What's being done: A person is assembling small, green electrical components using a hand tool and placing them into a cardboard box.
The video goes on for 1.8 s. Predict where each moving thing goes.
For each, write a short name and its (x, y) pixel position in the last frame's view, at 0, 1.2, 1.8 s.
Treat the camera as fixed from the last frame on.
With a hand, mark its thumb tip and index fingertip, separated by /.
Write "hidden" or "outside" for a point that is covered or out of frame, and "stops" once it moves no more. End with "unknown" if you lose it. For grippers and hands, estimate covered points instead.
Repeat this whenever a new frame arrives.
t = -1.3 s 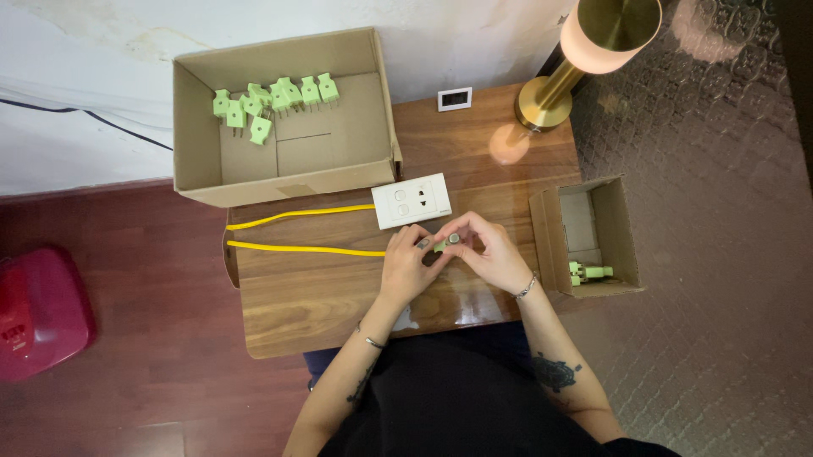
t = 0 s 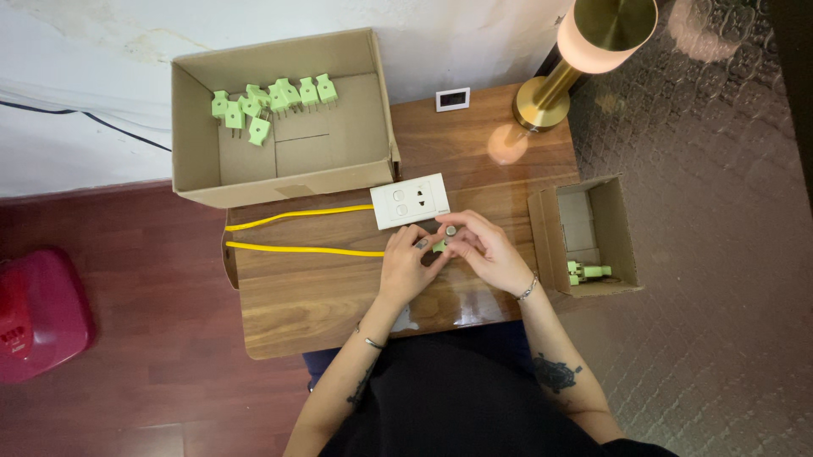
right hand: (447, 240)/(435, 217) (434, 258)/(437, 231) (449, 237)/(435, 228)

